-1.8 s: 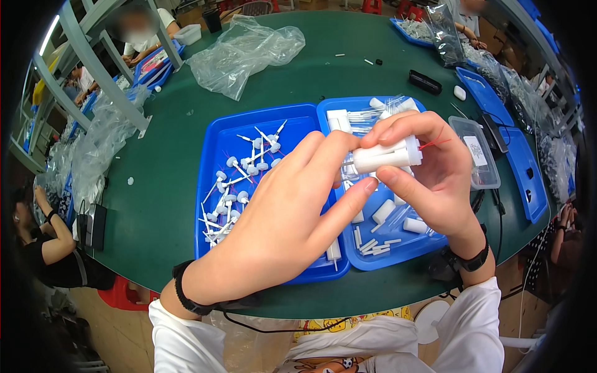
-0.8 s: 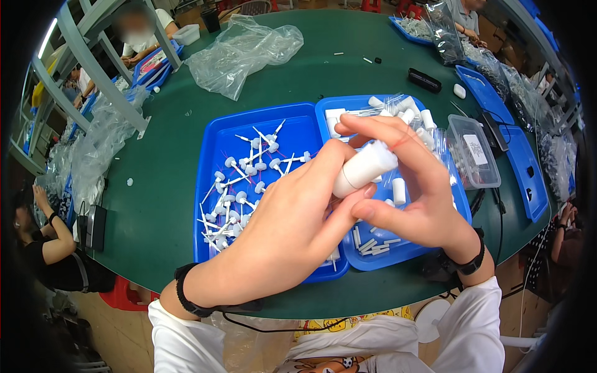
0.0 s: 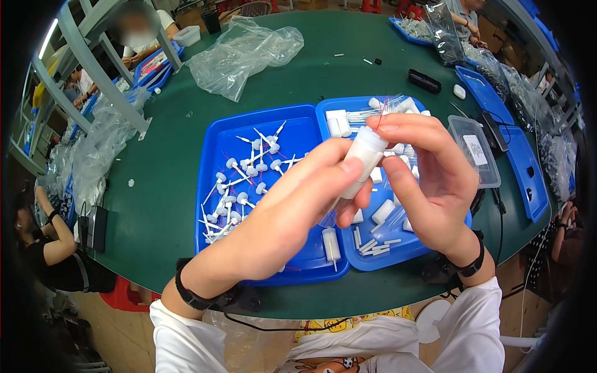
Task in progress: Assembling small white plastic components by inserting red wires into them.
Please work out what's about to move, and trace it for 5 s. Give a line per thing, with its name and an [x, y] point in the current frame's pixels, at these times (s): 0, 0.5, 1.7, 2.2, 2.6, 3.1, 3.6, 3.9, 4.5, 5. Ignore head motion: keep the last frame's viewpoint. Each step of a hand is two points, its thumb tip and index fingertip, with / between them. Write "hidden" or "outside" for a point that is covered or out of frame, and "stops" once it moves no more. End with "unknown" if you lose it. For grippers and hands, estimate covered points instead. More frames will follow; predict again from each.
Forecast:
white cylinder assembly in clear tube with red wires: [361, 162] [361, 168] [372, 185] [364, 188] [349, 208] [349, 199] [350, 201] [347, 206] [350, 209] [350, 201]
left hand: [351, 153]/[374, 160] [350, 149]/[382, 169] [370, 185]/[392, 181] [376, 197]/[388, 180] [352, 168]/[383, 182] [345, 152]/[387, 160] [344, 159]/[385, 174] [343, 161]/[383, 173] [348, 159]/[379, 185] [343, 156]/[380, 177]
right hand: [394, 163]/[387, 133] [394, 165]/[383, 136] [393, 185]/[398, 162] [385, 196]/[386, 179] [380, 206]/[381, 182] [344, 240]/[369, 164] [347, 232]/[371, 169] [348, 233]/[368, 173] [349, 232]/[370, 176] [349, 224]/[367, 170]

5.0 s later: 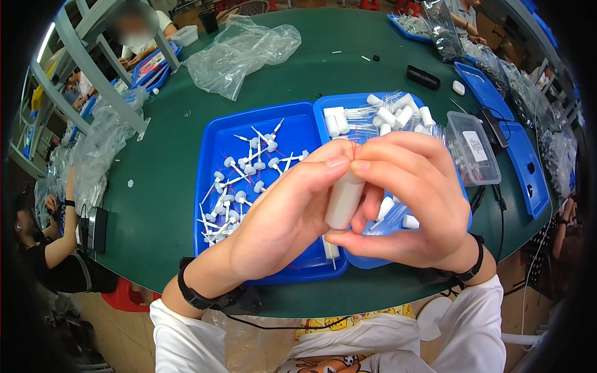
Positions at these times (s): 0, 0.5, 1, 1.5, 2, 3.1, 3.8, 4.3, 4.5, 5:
white cylinder assembly in clear tube with red wires: [344, 199] [362, 190] [354, 239] [354, 259] [349, 261] [361, 245] [347, 258] [372, 254] [384, 234] [366, 252]
left hand: [336, 153]/[374, 173] [358, 180]/[387, 181] [408, 283]/[391, 226] [387, 288]/[388, 254] [386, 275]/[381, 256] [418, 277]/[414, 225] [387, 272]/[399, 258] [411, 310]/[399, 221] [421, 273]/[408, 200] [400, 301]/[431, 254]
right hand: [345, 222]/[361, 167] [385, 218]/[379, 118] [347, 254]/[306, 213] [354, 280]/[304, 218] [341, 284]/[297, 194] [354, 260]/[311, 223] [335, 275]/[292, 211] [373, 253]/[312, 223] [388, 233]/[324, 207] [355, 270]/[303, 204]

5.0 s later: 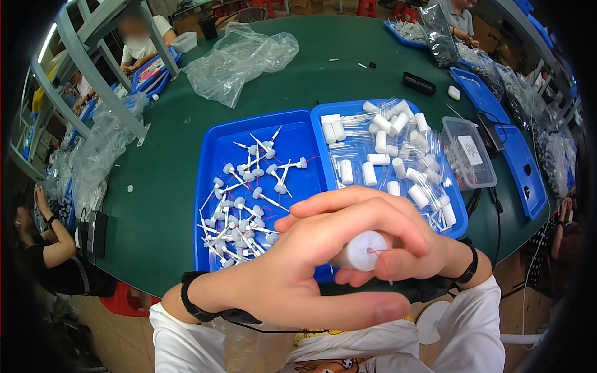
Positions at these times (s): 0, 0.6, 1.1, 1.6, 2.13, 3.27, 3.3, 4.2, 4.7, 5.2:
white cylinder assembly in clear tube with red wires: [362, 252] [351, 261] [377, 213] [365, 226] [357, 253] [374, 243] [373, 245] [365, 244] [349, 233] [357, 221]
left hand: [395, 299]/[425, 253] [389, 275]/[405, 267] [388, 224]/[404, 173] [398, 246]/[393, 186] [399, 296]/[389, 255] [385, 273]/[398, 238] [384, 275]/[399, 238] [393, 253]/[365, 275] [393, 226]/[382, 246] [348, 180]/[386, 214]
right hand: [352, 268]/[302, 206] [344, 275]/[301, 215] [391, 174]/[328, 178] [391, 199]/[334, 189] [347, 264]/[296, 221] [388, 252]/[313, 214] [383, 257]/[309, 219] unknown

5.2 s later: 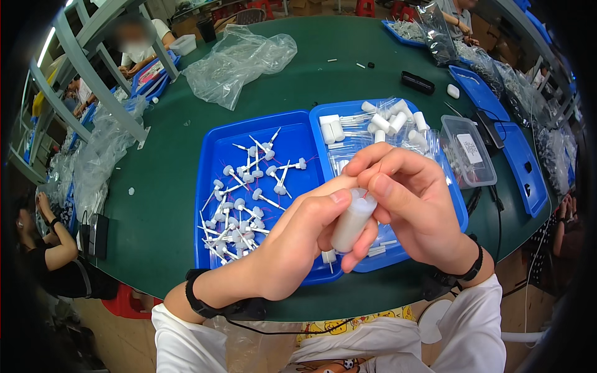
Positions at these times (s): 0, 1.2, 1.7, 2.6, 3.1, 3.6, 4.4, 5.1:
white cylinder assembly in clear tube with red wires: [353, 221] [337, 179] [326, 205] [308, 213] stops
white foam cylinder: hidden [348, 213] [348, 211] [349, 209] [343, 192] [341, 176] stops
left hand: [343, 181]/[382, 214] [318, 216]/[335, 196] [268, 211]/[272, 215] [283, 196]/[275, 190] [262, 197]/[274, 187] [276, 175]/[294, 154] [342, 171]/[342, 133] [344, 168]/[341, 131]
right hand: [384, 184]/[365, 177] [349, 177]/[340, 147] [330, 210]/[335, 201] [353, 215]/[352, 200] [352, 203]/[351, 186] [344, 188]/[342, 169] [347, 183]/[337, 155] [352, 180]/[339, 149]

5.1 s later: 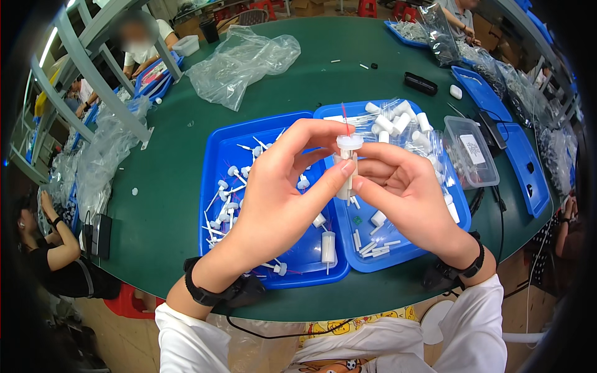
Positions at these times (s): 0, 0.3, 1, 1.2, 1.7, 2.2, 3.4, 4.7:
white foam cylinder: [345, 179] [347, 180] [350, 178] [348, 177] [357, 175] [365, 167] [367, 168] [373, 160]
white cap with stem and red wires: [349, 143] [346, 145] [336, 142] [335, 143] [340, 149] [347, 144] [344, 148] [352, 152]
left hand: [351, 169]/[348, 132] [351, 170]/[344, 133] [344, 163]/[337, 132] [343, 163]/[333, 130] [348, 171]/[332, 148] [349, 162]/[336, 148] [339, 152]/[337, 148] [344, 157]/[348, 143]
right hand: [358, 181]/[345, 150] [359, 180]/[347, 153] [360, 169]/[344, 151] [356, 172]/[343, 152] [364, 166]/[354, 148] [372, 159]/[360, 143] [377, 162]/[361, 146] [371, 172]/[365, 143]

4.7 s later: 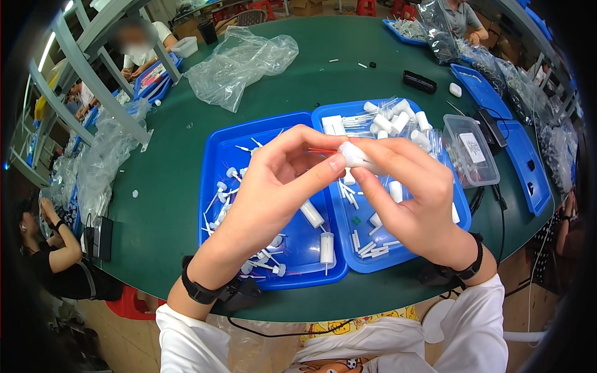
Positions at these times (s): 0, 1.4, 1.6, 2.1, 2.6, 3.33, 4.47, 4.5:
white foam cylinder: [367, 161] [361, 174] [364, 171] [364, 150] [352, 185] [403, 168] [388, 183] [388, 184]
white cap with stem and red wires: [346, 154] [344, 171] [347, 171] [356, 130] [339, 172] [424, 146] [423, 180] [422, 181]
clear plastic tube: hidden hidden hidden hidden hidden [332, 181] [343, 192] [343, 193]
left hand: [338, 159]/[343, 144] [338, 190]/[340, 176] [341, 187]/[342, 176] [317, 150]/[337, 156] [321, 154]/[333, 149] [324, 167]/[333, 157] [345, 218]/[351, 175] [346, 218]/[352, 176]
right hand: [366, 173]/[360, 144] [356, 177]/[361, 171] [358, 175]/[362, 167] [366, 146]/[354, 138] [354, 195]/[345, 177] [382, 196]/[397, 149] [368, 212]/[377, 176] [367, 212]/[375, 178]

